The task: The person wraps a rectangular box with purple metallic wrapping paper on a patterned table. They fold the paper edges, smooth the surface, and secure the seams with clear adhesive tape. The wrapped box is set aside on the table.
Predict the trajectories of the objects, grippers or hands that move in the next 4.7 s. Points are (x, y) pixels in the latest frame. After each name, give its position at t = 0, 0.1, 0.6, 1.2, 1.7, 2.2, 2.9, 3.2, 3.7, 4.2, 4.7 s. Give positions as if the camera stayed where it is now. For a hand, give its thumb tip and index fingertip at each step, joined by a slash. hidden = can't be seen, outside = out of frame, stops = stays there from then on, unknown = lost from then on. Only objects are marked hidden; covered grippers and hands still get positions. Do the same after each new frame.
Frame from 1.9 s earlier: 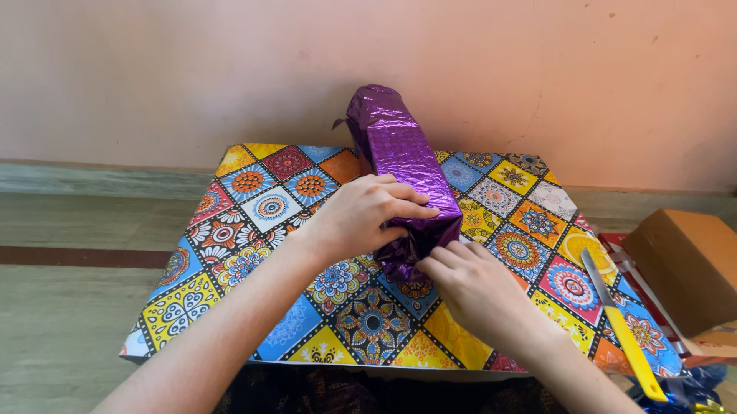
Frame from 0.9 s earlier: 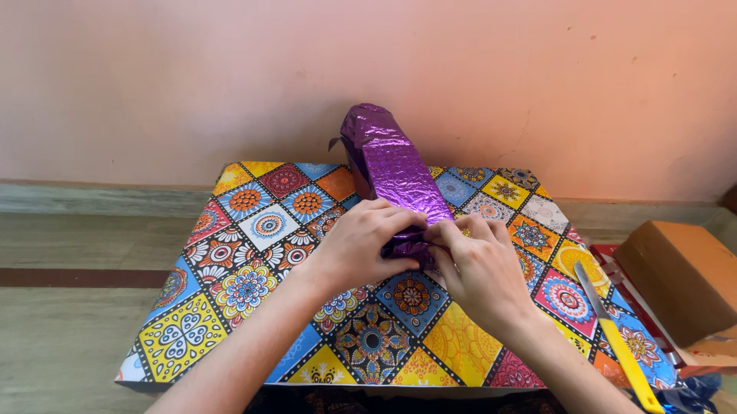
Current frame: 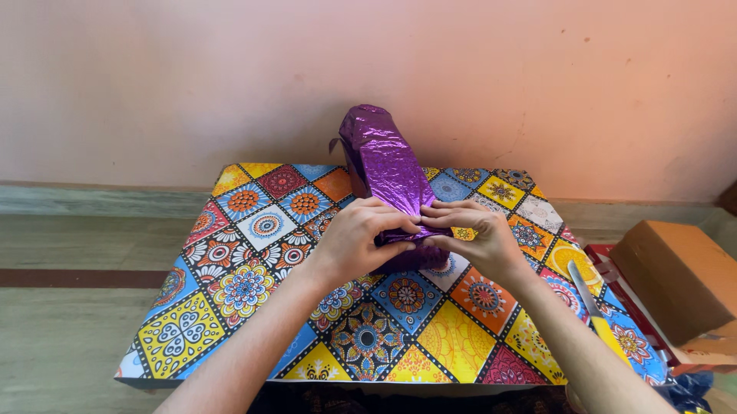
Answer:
box wrapped in purple metallic paper: (393, 186) (393, 186) (396, 189) (395, 188) (393, 187) (394, 185) (394, 185) (390, 186) (398, 195) (403, 195) (421, 200)
left hand: (412, 247)/(414, 231) (412, 244)/(415, 228) (373, 243)/(374, 226) (378, 249)/(377, 222) (384, 244)/(393, 227) (390, 238)/(390, 228) (401, 262)/(401, 220) (396, 244)/(403, 222) (411, 257)/(413, 243) (422, 251)/(421, 246) (443, 263)/(441, 253)
right hand: (431, 243)/(424, 218) (429, 242)/(424, 219) (429, 243)/(423, 219) (431, 239)/(425, 227) (431, 239)/(433, 227) (414, 252)/(418, 236) (413, 245)/(415, 225) (424, 240)/(418, 223) (431, 249)/(424, 238) (449, 249)/(438, 239) (463, 267)/(460, 263)

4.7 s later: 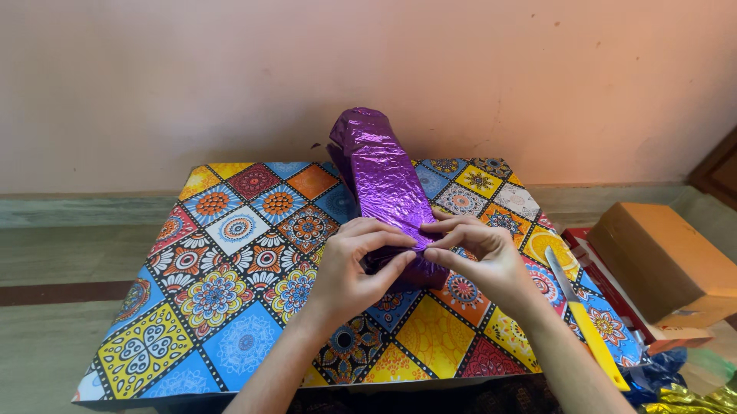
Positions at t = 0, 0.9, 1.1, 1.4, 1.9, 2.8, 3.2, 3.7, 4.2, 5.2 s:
box wrapped in purple metallic paper: (387, 193) (393, 187) (392, 186) (394, 187) (396, 186) (397, 186) (396, 187) (397, 187) (400, 187) (403, 188)
left hand: (411, 257)/(409, 246) (421, 251)/(419, 244) (418, 249)/(417, 247) (421, 253)/(420, 249) stops
right hand: (432, 259)/(430, 255) (485, 229)/(477, 217) (585, 193)/(577, 188) (576, 225)/(577, 228) (568, 230)/(566, 230) (583, 222)/(574, 216) (575, 224)/(571, 215) (588, 223)/(582, 219) (593, 259)/(581, 263) (602, 265)/(598, 269)

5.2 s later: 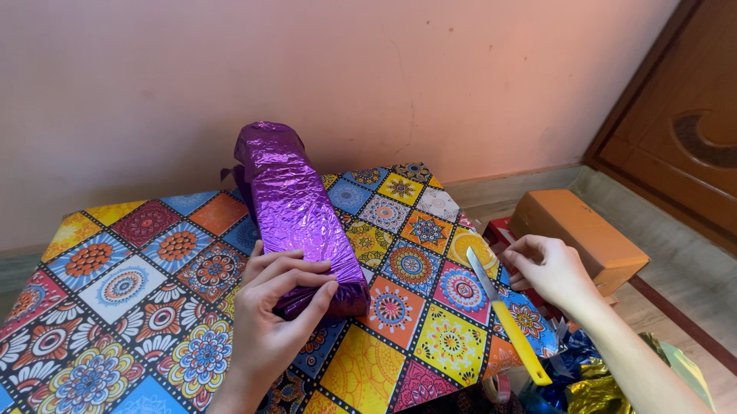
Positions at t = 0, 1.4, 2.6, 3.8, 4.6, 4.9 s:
box wrapped in purple metallic paper: (298, 216) (281, 221) (270, 223) (270, 223) (276, 219) (277, 217)
piece of clear tape: (497, 260) (334, 273) (317, 285) (313, 279) (316, 267) (315, 269)
left hand: (331, 286)/(330, 281) (328, 282)/(324, 270) (304, 290)/(304, 285) (304, 290)/(304, 285) (316, 298)/(297, 270) (315, 299)/(302, 272)
right hand: (511, 254)/(509, 258) (335, 290)/(343, 257) (330, 307)/(330, 263) (318, 288)/(320, 275) (323, 275)/(326, 271) (322, 275)/(331, 274)

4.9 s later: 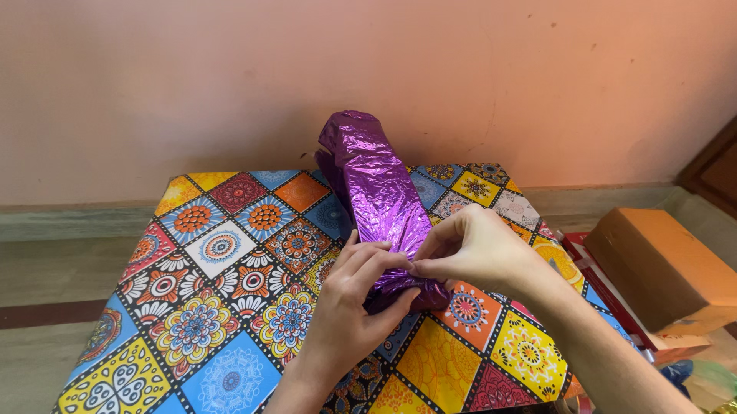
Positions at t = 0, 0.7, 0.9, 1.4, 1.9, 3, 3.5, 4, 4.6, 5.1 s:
box wrapped in purple metallic paper: (381, 207) (386, 209) (386, 207) (389, 212) (384, 218) (407, 264) (385, 282) (383, 255) stops
left hand: (414, 293)/(405, 264) (415, 296)/(402, 262) (415, 296)/(403, 261) (389, 309)/(403, 261) (362, 315)/(340, 289) (343, 336)/(319, 301) (355, 294)/(322, 259) (396, 278)/(372, 231) (560, 223)/(558, 221) (548, 237)/(543, 232)
right hand: (417, 270)/(423, 271) (411, 245)/(432, 256) (409, 271)/(430, 258) (460, 239)/(452, 241) (445, 304)/(427, 282) (490, 204)/(477, 182) (438, 242)/(419, 240) (480, 286)/(463, 275) (603, 247)/(597, 248) (567, 238)/(560, 247)

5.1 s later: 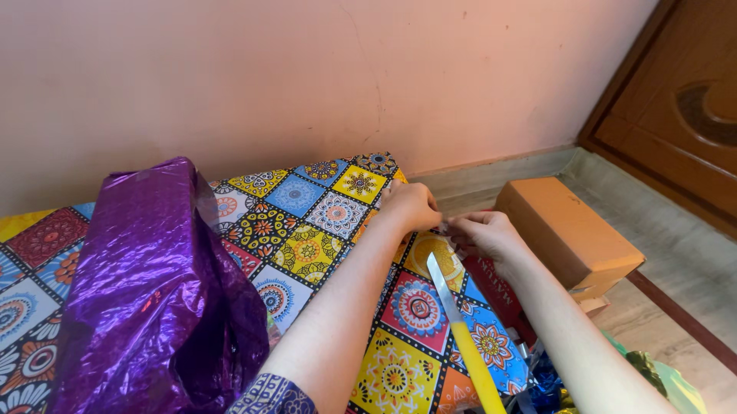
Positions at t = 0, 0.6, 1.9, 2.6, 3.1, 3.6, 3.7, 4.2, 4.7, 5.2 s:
piece of clear tape: (446, 227) (447, 227) hidden (444, 224) (440, 222) (436, 219) (435, 218) (447, 228) (453, 240) hidden
left hand: (436, 218)/(434, 213) (436, 217)/(432, 209) (449, 223)/(446, 210) (440, 200)/(432, 194) (436, 187)/(424, 184) (461, 184)/(434, 189) (462, 179)/(433, 184) (430, 193)/(421, 195) (423, 204)/(426, 200) (378, 269)/(404, 243)
right hand: (450, 218)/(447, 228) (458, 217)/(450, 218) (462, 210)/(458, 219) (457, 214)/(454, 218) (467, 208)/(463, 211) (446, 210)/(441, 208) (449, 208)/(443, 211) (461, 219)/(459, 222) (475, 229)/(469, 233) (482, 241)/(474, 236)

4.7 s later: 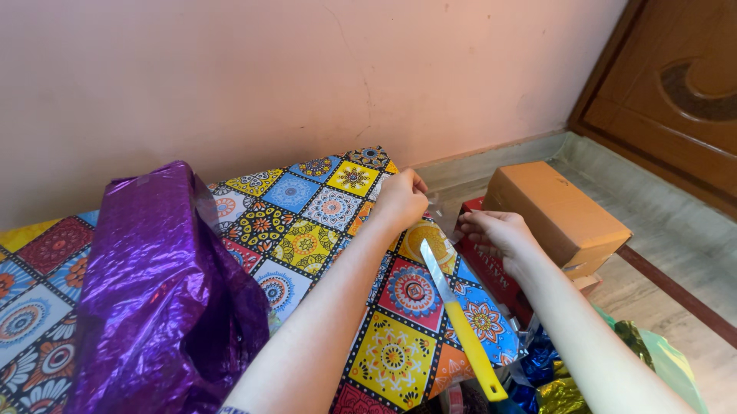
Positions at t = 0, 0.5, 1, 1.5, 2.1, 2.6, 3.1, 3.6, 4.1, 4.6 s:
box wrapped in purple metallic paper: (164, 294) (164, 294) (164, 294) (176, 317) (144, 339) (206, 301) (227, 291) (223, 295) (234, 293) (239, 296)
left hand: (417, 194)/(420, 190) (373, 253)/(396, 227) (74, 410)/(66, 353) outside/(72, 396) outside (117, 256)/(135, 220) (202, 222)/(209, 205) (216, 228)/(209, 212) (221, 227)/(213, 209) (214, 224)/(209, 210)
right hand: (470, 216)/(464, 220) (474, 224)/(467, 221) (301, 336)/(314, 303) (242, 384)/(272, 309) outside outside/(208, 378) outside (197, 359)/(230, 308) (252, 392)/(252, 376) outside/(368, 327)

